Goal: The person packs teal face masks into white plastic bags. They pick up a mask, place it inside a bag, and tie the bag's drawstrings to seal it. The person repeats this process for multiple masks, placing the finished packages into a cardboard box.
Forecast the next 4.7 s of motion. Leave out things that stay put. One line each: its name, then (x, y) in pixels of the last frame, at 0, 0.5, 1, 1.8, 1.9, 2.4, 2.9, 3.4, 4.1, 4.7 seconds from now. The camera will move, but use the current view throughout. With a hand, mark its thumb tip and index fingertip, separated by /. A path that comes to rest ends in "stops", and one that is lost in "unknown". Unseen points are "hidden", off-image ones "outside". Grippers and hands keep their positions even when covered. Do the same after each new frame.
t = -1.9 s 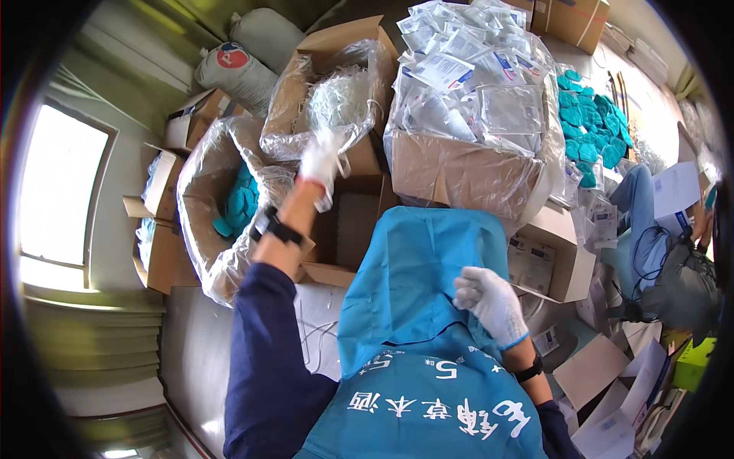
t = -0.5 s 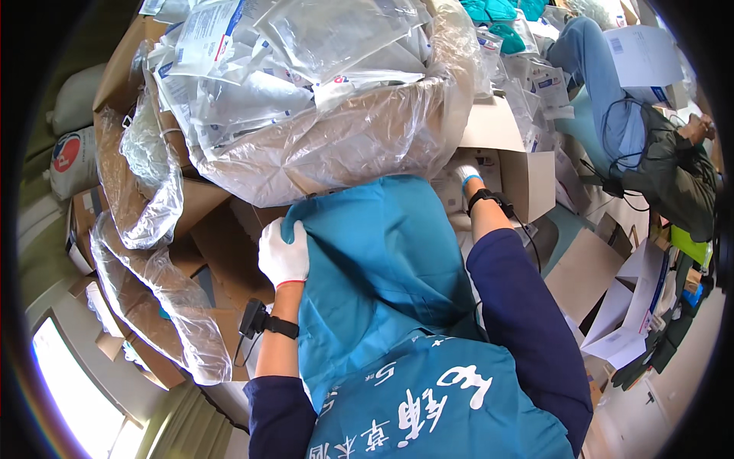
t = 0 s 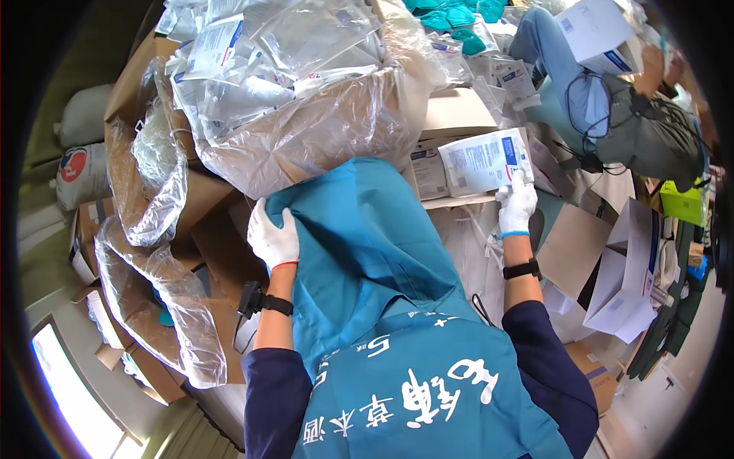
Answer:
white plastic mask bag: (484, 162) (368, 253) (359, 313) (366, 277) (351, 277) (312, 263) (320, 238) (242, 65) (246, 96) (246, 96)
teal face mask: hidden hidden hidden hidden (353, 264) (310, 257) (230, 318) (249, 344) (265, 274) (329, 290)
white elastic ear loops: hidden hidden hidden hidden hidden hidden hidden (278, 355) (293, 297) (353, 224)
left hand: (284, 209)/(265, 201) (361, 227)/(361, 221) (366, 286)/(362, 280) (347, 325)/(345, 332) (319, 328)/(315, 331) (241, 320)/(240, 300) (219, 333)/(213, 326) (220, 347)/(224, 343) (251, 289)/(259, 282) (347, 304)/(352, 299)
right hand: (516, 170)/(513, 166) (406, 240)/(404, 221) (366, 283)/(370, 276) (344, 225)/(357, 230) (346, 214)/(351, 228) (352, 277)/(338, 274) (368, 236)/(358, 234) (271, 59)/(288, 58) (292, 293)/(289, 282) (353, 162)/(343, 168)

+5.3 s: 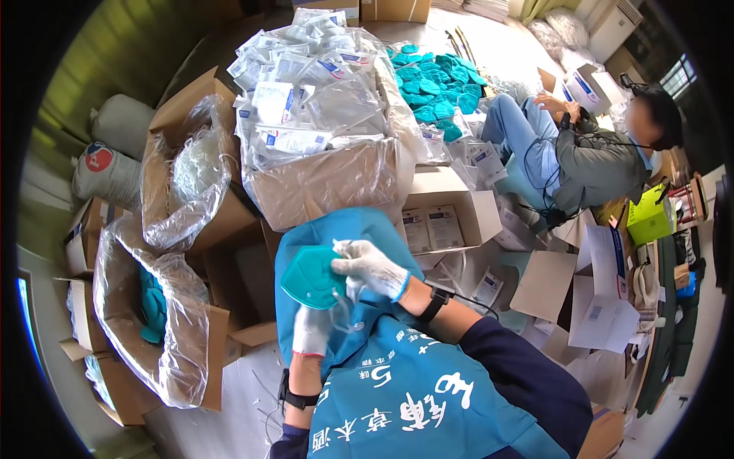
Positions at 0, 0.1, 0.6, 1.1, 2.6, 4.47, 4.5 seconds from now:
teal face mask: (314, 277) (319, 268) (286, 279) (309, 287) hidden hidden hidden
white elastic ear loops: (342, 248) (349, 238) (322, 303) (332, 257) (357, 268) (398, 265) (393, 264)
left hand: (304, 292)/(319, 287) (293, 298)/(304, 285) (260, 280)/(275, 270) (329, 280)/(328, 291) (346, 272)/(356, 260) (352, 246)/(371, 247) (359, 252)/(379, 253)
right hand: (334, 266)/(333, 264) (338, 258)/(340, 255) (309, 294)/(318, 309) (335, 239)/(332, 246) (356, 221)/(350, 237) (404, 176)/(412, 197) (398, 178)/(406, 200)

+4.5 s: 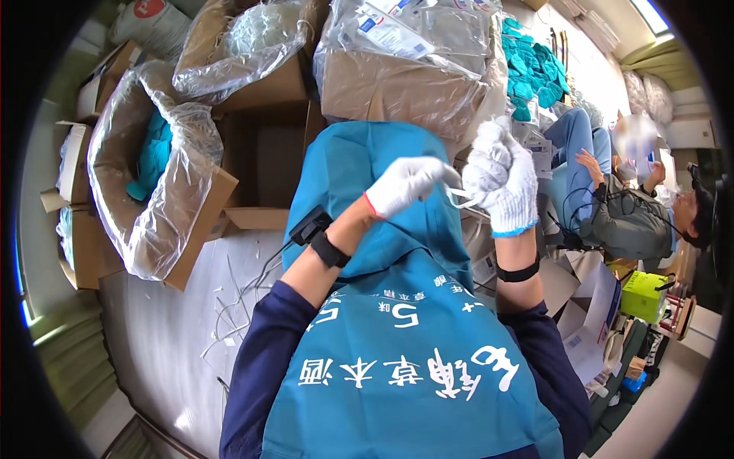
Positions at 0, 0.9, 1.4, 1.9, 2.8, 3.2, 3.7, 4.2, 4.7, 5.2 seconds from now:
white elastic ear loops: (463, 195) (398, 231) (313, 212) (314, 198) (315, 175) (277, 53) hidden hidden hidden hidden
white plastic mask bag: hidden hidden hidden hidden hidden hidden (488, 181) (476, 194) (484, 188) (467, 167)
left hand: (438, 167)/(447, 179) (369, 244)/(356, 265) (302, 210)/(308, 207) (279, 166)/(263, 150) (319, 165)/(324, 169) (290, 50)/(263, 45) (342, 142)/(325, 131) (341, 139)/(329, 137) (346, 133)/(332, 126) (444, 164)/(432, 134)
right hand: (505, 119)/(510, 141) (425, 224)/(431, 226) (464, 227)/(460, 227) (458, 215)/(450, 213) (371, 220)/(358, 218) (447, 197)/(435, 201) (468, 188)/(463, 187) (460, 200)/(481, 200) (485, 191)/(484, 193) (472, 183)/(471, 167)

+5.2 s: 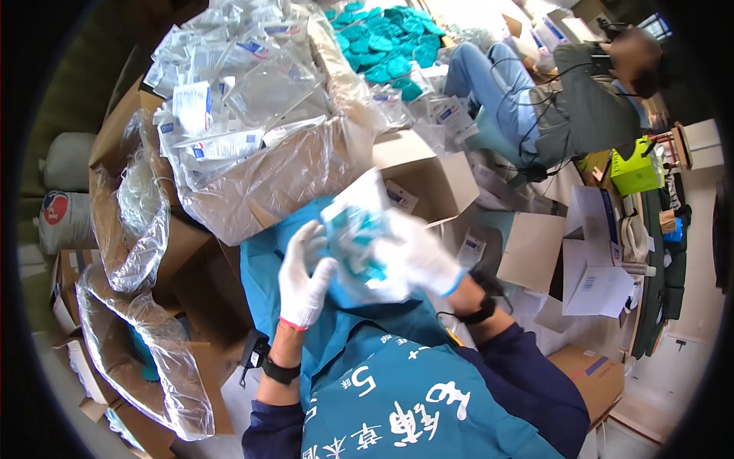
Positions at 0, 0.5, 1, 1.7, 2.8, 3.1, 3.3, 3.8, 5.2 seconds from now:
white plastic mask bag: (360, 235) (329, 318) (327, 326) (338, 323) (328, 319) (329, 315) (341, 340) (344, 333) (388, 318)
white plastic mask bag: (374, 287) (317, 387) (315, 374) hidden (352, 396) stops
teal face mask: hidden hidden hidden hidden (334, 271) (325, 269) (306, 295) (296, 314) (278, 352)
left hand: (330, 259)/(310, 225) (317, 299)/(318, 286) (304, 298)/(305, 290) (323, 290)/(323, 291) (281, 278)/(283, 274) (278, 278)/(283, 277) (311, 297)/(300, 289) (307, 309)/(301, 311) (265, 297)/(261, 294)
right hand: (374, 249)/(368, 226) (326, 290)/(331, 263) (335, 289)/(334, 279) (325, 281)/(333, 276) (359, 276)/(347, 250) (335, 299)/(327, 279) (331, 315)/(326, 293) (332, 331)/(318, 287) (367, 274)/(383, 277)

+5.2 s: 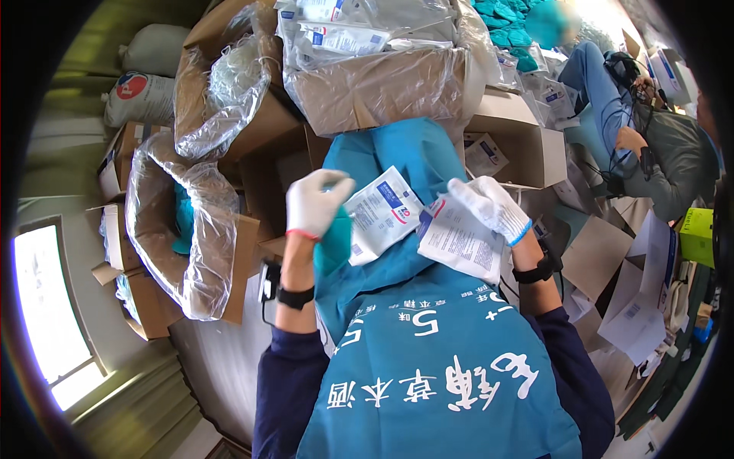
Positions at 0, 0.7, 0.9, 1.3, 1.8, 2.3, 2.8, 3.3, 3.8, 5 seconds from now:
white plastic mask bag: (461, 239) (419, 261) stops
white plastic mask bag: (380, 215) (394, 223) (387, 227) (399, 223) (392, 203) (396, 217) (405, 218) (380, 199) (383, 211) (371, 239)
teal face mask: (333, 241) (345, 245) (338, 256) (348, 246) (364, 233) (335, 251) (341, 261) (332, 262) (273, 254) (303, 266)
teal face mask: hidden hidden hidden hidden hidden hidden hidden (362, 201) (285, 190) (315, 253)
left hand: (344, 180)/(338, 179) (373, 197)/(369, 198) (367, 201)/(362, 204) (386, 221)/(389, 222) (347, 181)/(345, 184) (369, 197)/(368, 194) (373, 210)/(374, 198) (348, 207)/(353, 200) (264, 203)/(269, 190) (300, 204)/(309, 207)
right hand: (453, 192)/(463, 205) (387, 197)/(390, 190) (380, 195)/(382, 190) (383, 165)/(391, 168) (418, 195)/(401, 166) (403, 203)/(400, 193) (404, 208)/(401, 199) (412, 211)/(408, 205) (415, 212)/(414, 209) (395, 250)/(400, 209)

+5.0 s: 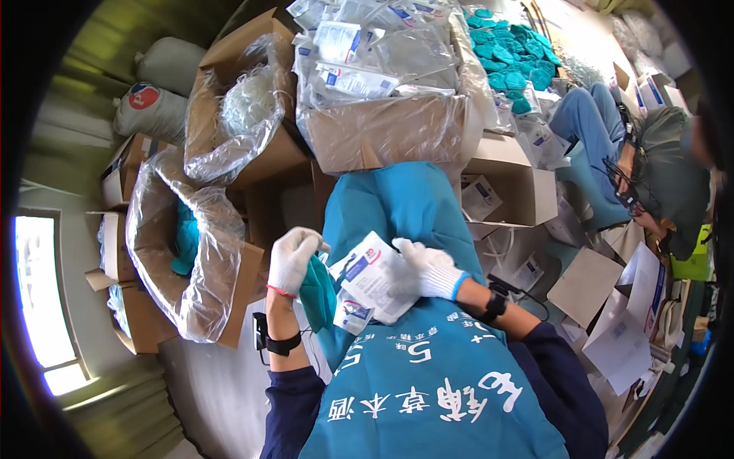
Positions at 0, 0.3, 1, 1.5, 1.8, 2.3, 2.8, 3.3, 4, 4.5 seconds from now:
white plastic mask bag: (353, 312) (356, 301) (408, 53) (361, 71) stops
white plastic mask bag: (378, 275) (392, 257) (431, 53) (414, 22) stops
teal face mask: (312, 298) (315, 300) (320, 290) (310, 292) (321, 290) (326, 296) (338, 292) (333, 288) (345, 283) (346, 288)
teal face mask: (323, 287) (323, 295) (328, 286) (317, 289) (328, 286) (333, 292) (345, 288) (342, 283) (353, 278) (354, 283)
left hand: (311, 240)/(320, 243) (306, 251)/(314, 255) (307, 239)/(317, 246) (295, 243)/(306, 249) (305, 239)/(317, 242) (312, 241)/(324, 244) (323, 239)/(336, 243) (320, 238)/(330, 241) (331, 228)/(341, 232) (335, 232)/(344, 235)
right hand: (397, 286)/(402, 248) (395, 271)/(391, 255) (404, 94)/(403, 87) (383, 101)/(392, 100) (401, 94)/(402, 94) (413, 179)/(417, 154) (413, 200)/(416, 175) (476, 161)/(475, 159) (445, 206)/(456, 194) (448, 212)/(462, 198)

